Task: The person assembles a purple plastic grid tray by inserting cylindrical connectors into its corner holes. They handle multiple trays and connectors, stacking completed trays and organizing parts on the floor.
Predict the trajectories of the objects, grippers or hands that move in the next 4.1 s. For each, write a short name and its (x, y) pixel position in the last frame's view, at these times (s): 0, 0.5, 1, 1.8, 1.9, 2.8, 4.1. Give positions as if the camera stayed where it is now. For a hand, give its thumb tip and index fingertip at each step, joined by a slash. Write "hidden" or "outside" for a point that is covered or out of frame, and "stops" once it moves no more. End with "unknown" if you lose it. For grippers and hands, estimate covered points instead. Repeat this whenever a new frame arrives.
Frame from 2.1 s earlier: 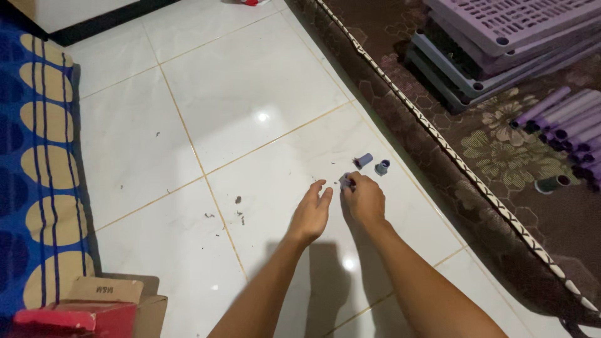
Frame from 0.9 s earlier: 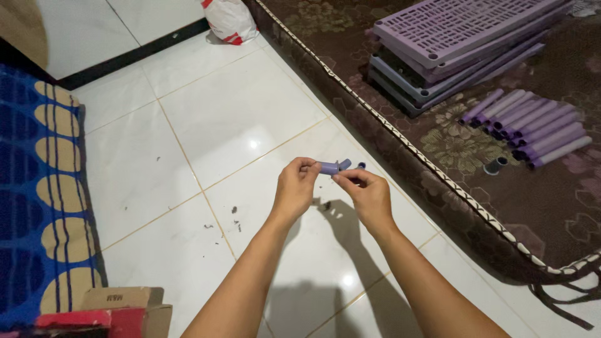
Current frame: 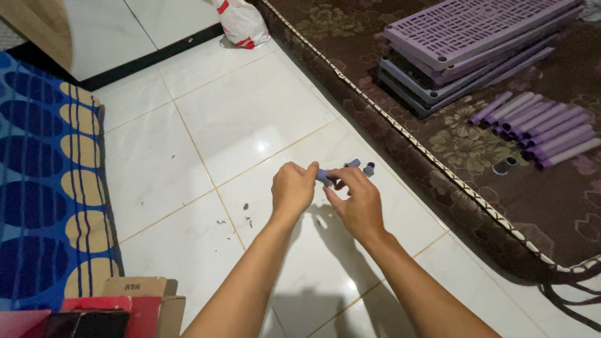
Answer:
short blue-purple plastic connector: (323, 177) (315, 174) (318, 177) (315, 179) (316, 181) (340, 178) (488, 174)
left hand: (315, 164)/(306, 180) (307, 163)/(299, 182) (311, 165)/(301, 184) (308, 168)/(296, 182) (309, 169)/(297, 182) (335, 182)/(336, 169) (345, 200)/(342, 188)
right hand: (324, 191)/(328, 172) (343, 196)/(343, 192) (317, 196)/(321, 182) (324, 187)/(323, 179) (325, 185)/(324, 181) (341, 192)/(343, 169) (455, 176)/(464, 168)

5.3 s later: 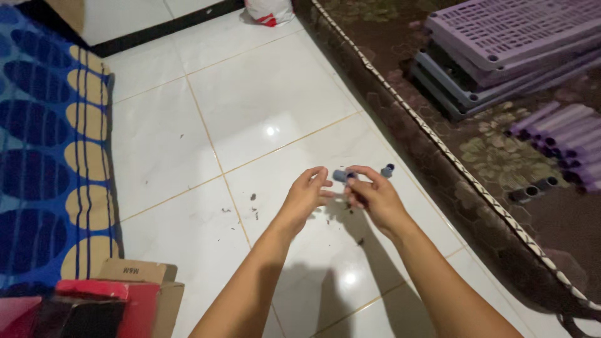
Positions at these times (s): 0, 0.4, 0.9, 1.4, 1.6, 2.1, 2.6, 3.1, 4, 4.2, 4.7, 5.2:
short blue-purple plastic connector: (344, 177) (337, 186) (316, 178) (329, 194) (333, 197) (404, 184) (569, 193) (574, 208) (561, 205) stops
left hand: (325, 172)/(327, 171) (331, 175)/(328, 168) (325, 183)/(323, 162) (338, 201)/(331, 166) (340, 205)/(333, 165) (356, 185)/(352, 169) (448, 227)/(459, 184) (449, 222)/(449, 198) (377, 202)/(375, 174) (354, 198)/(351, 169) (325, 194)/(322, 166) (320, 205)/(316, 185)
right hand: (352, 182)/(347, 172) (346, 191)/(342, 178) (353, 218)/(353, 202) (360, 216)/(366, 212) (365, 208)/(364, 193) (396, 194)/(404, 175) (563, 194)/(581, 182) (570, 209)/(589, 207) (467, 198)/(476, 187) (398, 179)/(409, 166) (359, 201)/(358, 195) (383, 182)/(388, 173)

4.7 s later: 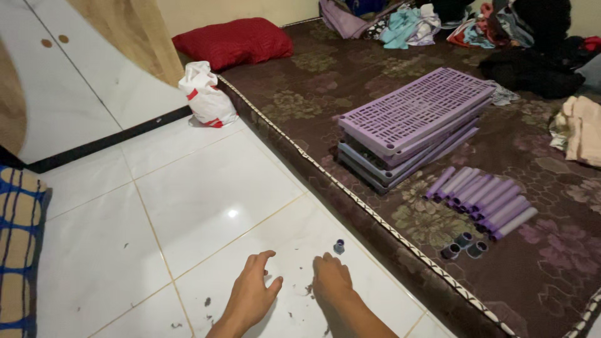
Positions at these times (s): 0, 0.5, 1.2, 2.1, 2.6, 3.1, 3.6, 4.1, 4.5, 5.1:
short blue-purple plastic connector: (339, 247) (330, 248) (313, 250) (317, 261) (315, 276) (312, 273) (312, 270) (309, 278) (310, 275) (299, 292)
left hand: (280, 280)/(273, 252) (277, 294)/(271, 272) (304, 281)/(294, 245) (274, 279)/(272, 282) (296, 296)/(293, 263) (300, 286)/(304, 269) (282, 263)/(283, 265) (313, 287)/(314, 275) (286, 272)/(282, 263) (280, 277)/(276, 285)
right hand: (319, 276)/(317, 270) (337, 252)/(340, 243) (325, 252)/(320, 242) (328, 261)/(322, 256) (325, 282)/(315, 267) (322, 273)/(316, 270) (324, 275)/(315, 267) (322, 281)/(318, 272) (322, 284)/(319, 272) (313, 302)/(308, 290)

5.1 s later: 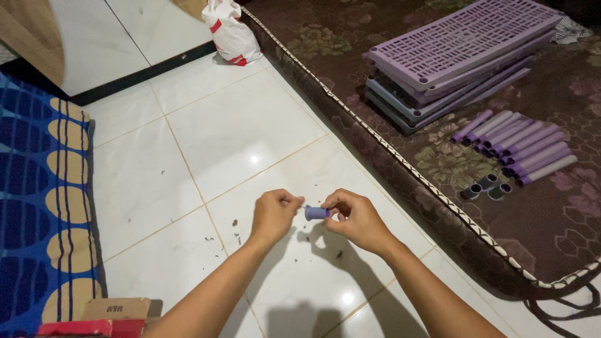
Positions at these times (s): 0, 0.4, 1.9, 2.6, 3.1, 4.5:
short blue-purple plastic connector: (316, 213) (338, 201) (493, 196) stops
left hand: (300, 201)/(295, 208) (278, 223)/(278, 219) (469, 200)/(463, 177) (468, 196)/(467, 174) (450, 195)/(447, 173) (452, 209)/(443, 180)
right hand: (329, 223)/(325, 213) (346, 207)/(344, 196) (501, 203)/(502, 189) (497, 209)/(514, 177) (496, 216)/(519, 183) (480, 228)/(501, 195)

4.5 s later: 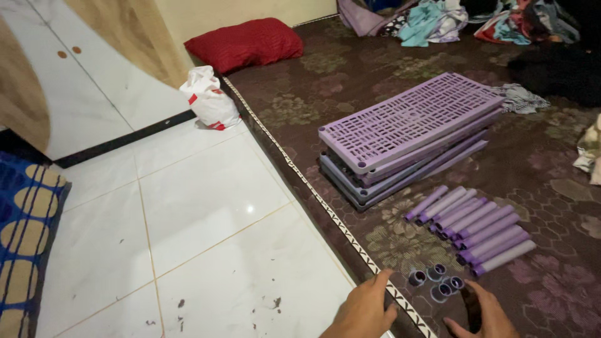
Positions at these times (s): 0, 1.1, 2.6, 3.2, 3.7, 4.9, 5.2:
purple plastic grid tray: (414, 117) (414, 117) (414, 117) (417, 115) (409, 105) (415, 155) (428, 166)
left hand: (395, 309)/(388, 271) (396, 258)/(384, 226) (366, 196)/(363, 194) (355, 149)/(346, 158) (357, 125)/(349, 129) (300, 171)/(308, 165) (315, 173)/(322, 166)
right hand: (446, 319)/(467, 281) (519, 249)/(524, 240) (546, 225)/(511, 216) (445, 210)/(442, 203) (430, 187)/(429, 182) (546, 173)/(527, 179) (562, 194)/(544, 198)

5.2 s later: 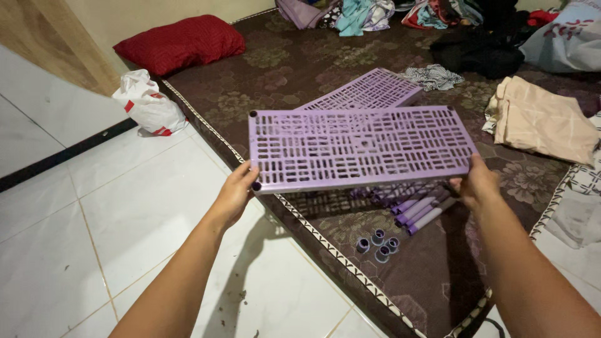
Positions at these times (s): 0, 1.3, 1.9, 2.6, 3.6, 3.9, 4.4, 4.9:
purple plastic grid tray: (362, 146) (343, 108) (352, 97) (118, 171) (46, 263) (84, 274) (116, 270) (106, 274)
left hand: (258, 166)/(265, 159) (283, 149)/(279, 151) (252, 143)/(256, 140) outside/(8, 234) outside outside outside outside
right hand: (474, 155)/(463, 160) (459, 148)/(445, 149) (450, 115)/(449, 118) (295, 129)/(298, 135) (210, 196)/(205, 202) (220, 214)/(216, 219) (234, 222)/(233, 229) (220, 246)/(226, 243)

